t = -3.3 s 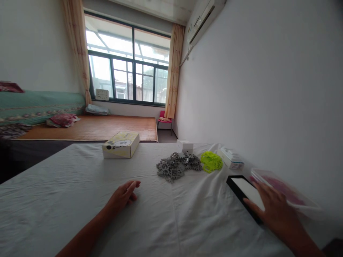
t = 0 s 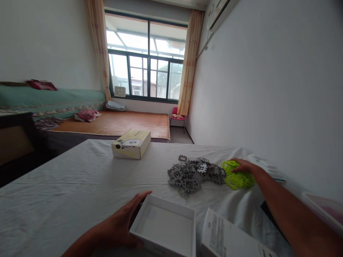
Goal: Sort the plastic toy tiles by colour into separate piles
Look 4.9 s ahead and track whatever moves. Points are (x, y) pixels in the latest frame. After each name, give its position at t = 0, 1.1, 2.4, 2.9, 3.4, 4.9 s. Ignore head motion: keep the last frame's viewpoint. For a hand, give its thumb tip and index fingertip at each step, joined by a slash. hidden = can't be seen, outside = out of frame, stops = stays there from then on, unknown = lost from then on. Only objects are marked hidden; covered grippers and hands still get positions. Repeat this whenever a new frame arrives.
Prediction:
white box base: (164, 227) (165, 236) (165, 232) (164, 236) (164, 239) (163, 223)
handful of lime green tiles: (234, 171) (175, 189) (161, 229) (161, 229) hidden hidden
handful of lime green tiles: hidden hidden (242, 191) (239, 185) (164, 235) hidden
left hand: (137, 252)/(150, 192) outside/(152, 194) (139, 249)/(152, 192) (139, 254)/(152, 194) (138, 256)/(152, 195) (134, 253)/(148, 194)
right hand: (234, 170)/(232, 161) (180, 200)/(165, 184) (235, 192)/(235, 181) (231, 185)/(232, 177) (173, 218)/(170, 205) unknown

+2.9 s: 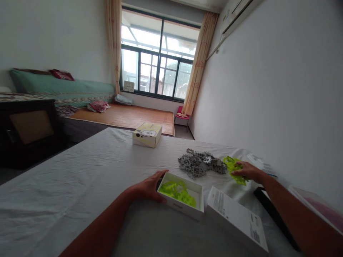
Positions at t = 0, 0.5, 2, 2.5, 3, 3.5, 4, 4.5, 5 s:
handful of lime green tiles: (237, 172) (181, 194) hidden hidden hidden hidden hidden hidden hidden
handful of lime green tiles: hidden (232, 165) hidden hidden (247, 164) (184, 177) (190, 188) hidden hidden
right hand: (230, 172)/(231, 167) (189, 184)/(185, 177) unknown

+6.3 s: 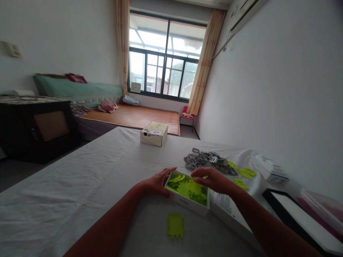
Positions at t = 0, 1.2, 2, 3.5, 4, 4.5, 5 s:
white box base: (188, 193) (180, 190) (185, 190) (186, 190) (188, 192) (188, 195) (186, 198)
handful of lime green tiles: (244, 171) (244, 171) hidden hidden hidden (238, 179) (181, 182)
solid lime green tile: (175, 226) (185, 188) (196, 191) (196, 191) hidden hidden hidden
left hand: (171, 200)/(177, 168) (171, 200)/(177, 168) (172, 197)/(177, 167) (172, 197)/(177, 168) (175, 189)/(179, 169) (175, 182)/(182, 180) (176, 181)/(178, 177)
right hand: (198, 176)/(193, 173) (189, 193)/(181, 186) unknown

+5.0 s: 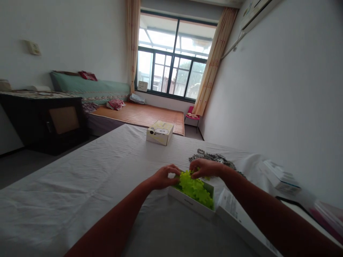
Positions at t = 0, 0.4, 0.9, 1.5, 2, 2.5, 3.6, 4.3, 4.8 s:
handful of lime green tiles: (189, 182) (195, 188) (195, 188) hidden hidden hidden hidden hidden hidden
lime green frame tile: (245, 190) (245, 190) (245, 190) (245, 190) (245, 190) (245, 190) (245, 190) (243, 187) (194, 179)
left hand: (182, 181)/(184, 177) (187, 192)/(192, 181) (181, 191)/(180, 182) (182, 187)/(188, 179) (181, 181)/(184, 174) (184, 182)/(184, 179) (181, 174)/(184, 174) (188, 187)/(190, 184) (186, 189)/(189, 170)
right hand: (194, 178)/(192, 174) (201, 174)/(202, 174) (188, 164)/(183, 165) (202, 197)/(193, 183) (194, 176)/(188, 172) (196, 183)/(192, 181) (191, 191)/(189, 193) (243, 190)/(238, 184) (199, 185)/(191, 171)

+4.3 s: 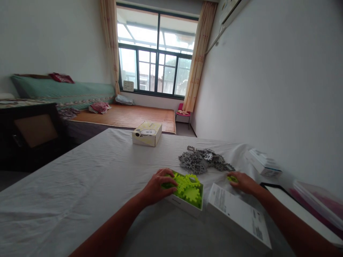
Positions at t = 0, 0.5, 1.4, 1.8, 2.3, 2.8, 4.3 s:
white box base: (184, 196) (183, 197) (180, 198) (183, 196) (181, 195) (181, 204) (181, 202)
white box lid: (238, 216) (238, 216) (238, 216) (238, 216) (232, 220) (167, 198) (183, 188)
lime green frame tile: (233, 179) (181, 182) hidden hidden hidden hidden hidden
left hand: (176, 190)/(178, 186) (175, 192)/(176, 172) (165, 172)/(169, 168) (172, 186)/(176, 175) (167, 173)/(173, 167) (160, 167)/(170, 168) unknown
right hand: (232, 182)/(228, 177) (186, 186)/(178, 172) (179, 182)/(167, 174) (209, 199)/(202, 180) (232, 212)/(223, 185) (177, 191)/(171, 168) (201, 218)/(207, 172)

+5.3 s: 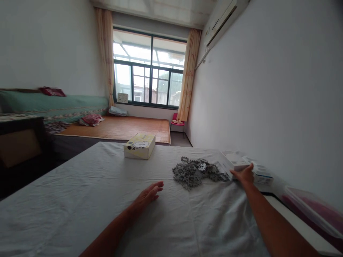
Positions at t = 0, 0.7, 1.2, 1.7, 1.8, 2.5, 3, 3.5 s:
yellow printed box lid: (140, 144) (140, 144) (143, 145) (156, 159) (162, 165) (165, 182) (171, 202) (175, 159)
cardboard box base with brown interior: (138, 154) (138, 154) (143, 154) (156, 170) (160, 177) (161, 201) (154, 233) (142, 204)
left hand: (159, 187)/(164, 184) (137, 168)/(143, 154) (137, 151)/(144, 146) (146, 169)/(158, 158) (146, 178)/(158, 162) (140, 208)/(152, 179) (147, 227)/(131, 194) (122, 247)/(121, 245)
right hand: (231, 169)/(254, 165) (203, 196)/(203, 181) unknown

